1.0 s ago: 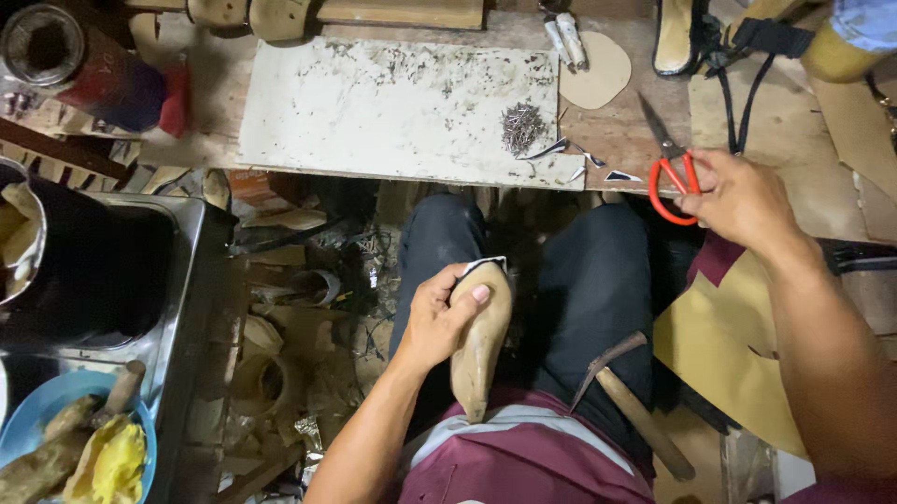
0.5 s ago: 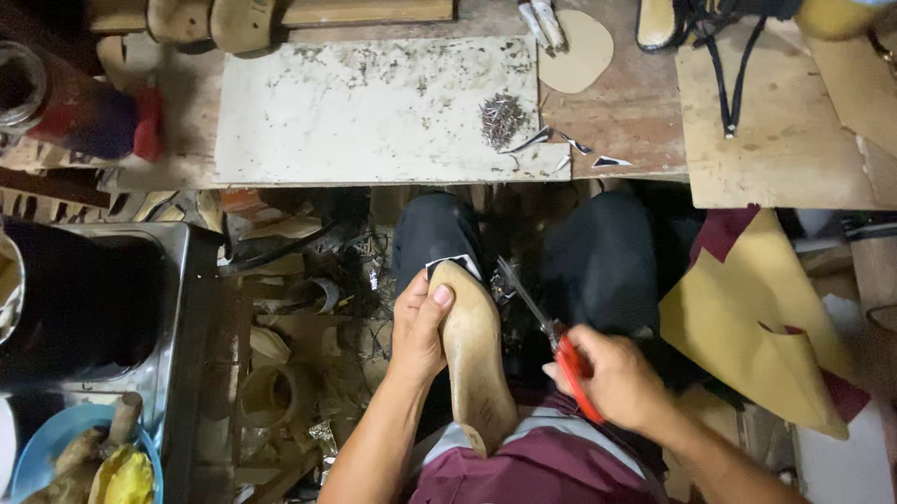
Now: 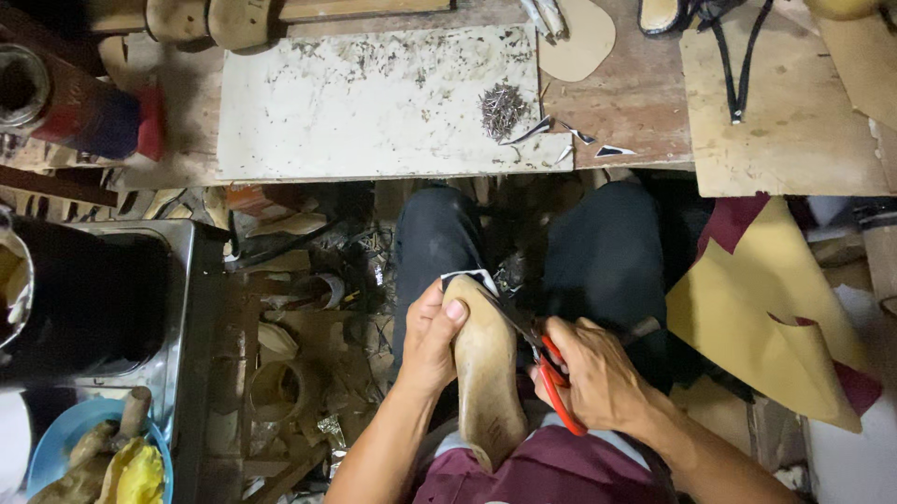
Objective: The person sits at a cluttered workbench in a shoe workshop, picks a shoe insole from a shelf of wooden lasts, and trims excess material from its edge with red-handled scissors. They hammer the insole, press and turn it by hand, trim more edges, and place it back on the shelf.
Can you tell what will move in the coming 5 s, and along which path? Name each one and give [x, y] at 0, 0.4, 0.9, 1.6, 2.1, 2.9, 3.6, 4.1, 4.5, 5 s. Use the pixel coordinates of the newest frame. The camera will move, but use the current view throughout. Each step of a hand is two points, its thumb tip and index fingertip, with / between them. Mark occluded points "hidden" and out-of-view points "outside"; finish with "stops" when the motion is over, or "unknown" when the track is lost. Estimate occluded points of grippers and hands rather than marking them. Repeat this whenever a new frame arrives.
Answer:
wooden shoe last with insole: [485, 367] [488, 372] [498, 374] [531, 373] [435, 305] [394, 292] [385, 300] [377, 298] [383, 305] [372, 325]
red-handled scissors: [538, 350] [553, 356] [557, 345] [588, 283] [627, 267] [552, 335] [555, 349] [553, 352] [552, 351] [569, 328]
left hand: [460, 304]/[475, 288] [466, 311]/[480, 296] [484, 318]/[495, 307] [530, 316]/[534, 269] [539, 333]/[540, 295] [487, 319]/[481, 292] [484, 337]/[478, 309] [477, 338]/[471, 311] [486, 348]/[482, 324] [478, 317]/[467, 289]
right hand: [535, 372]/[554, 352] [548, 367]/[575, 363] [552, 362]/[582, 355] [562, 319]/[570, 292] [573, 295]/[555, 288] [543, 356]/[561, 332] [551, 372]/[571, 354] [546, 372]/[577, 367] [545, 368]/[574, 366] [547, 357]/[558, 353]

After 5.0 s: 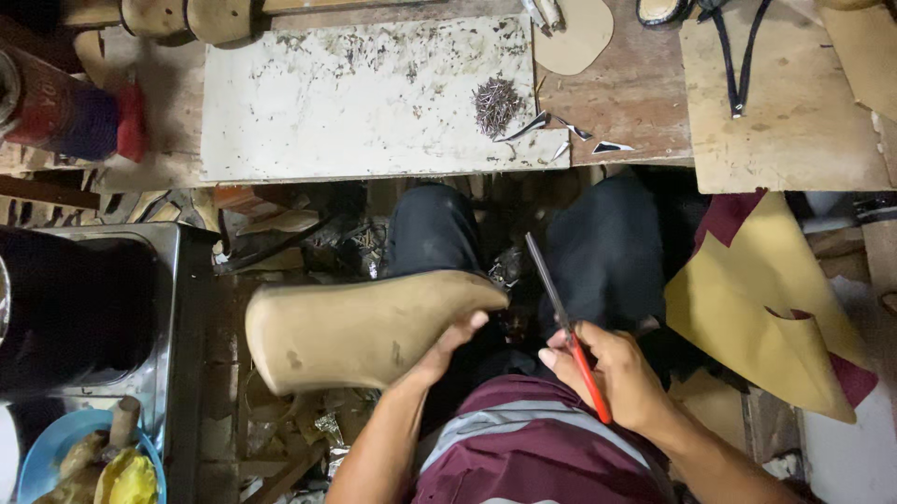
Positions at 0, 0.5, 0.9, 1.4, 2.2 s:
wooden shoe last with insole: [367, 329] [510, 388] [520, 385] [548, 321] outside
red-handled scissors: [568, 328] [569, 293] [580, 295] [624, 265] [553, 314]
left hand: [475, 318]/[464, 290] [507, 321]/[523, 305] [504, 315]/[494, 272] [536, 428]/[511, 343] [322, 30]/outside
right hand: [546, 357]/[557, 352] [554, 325]/[535, 307] [552, 335]/[540, 311] [576, 291]/[589, 289] [537, 332]/[558, 308]

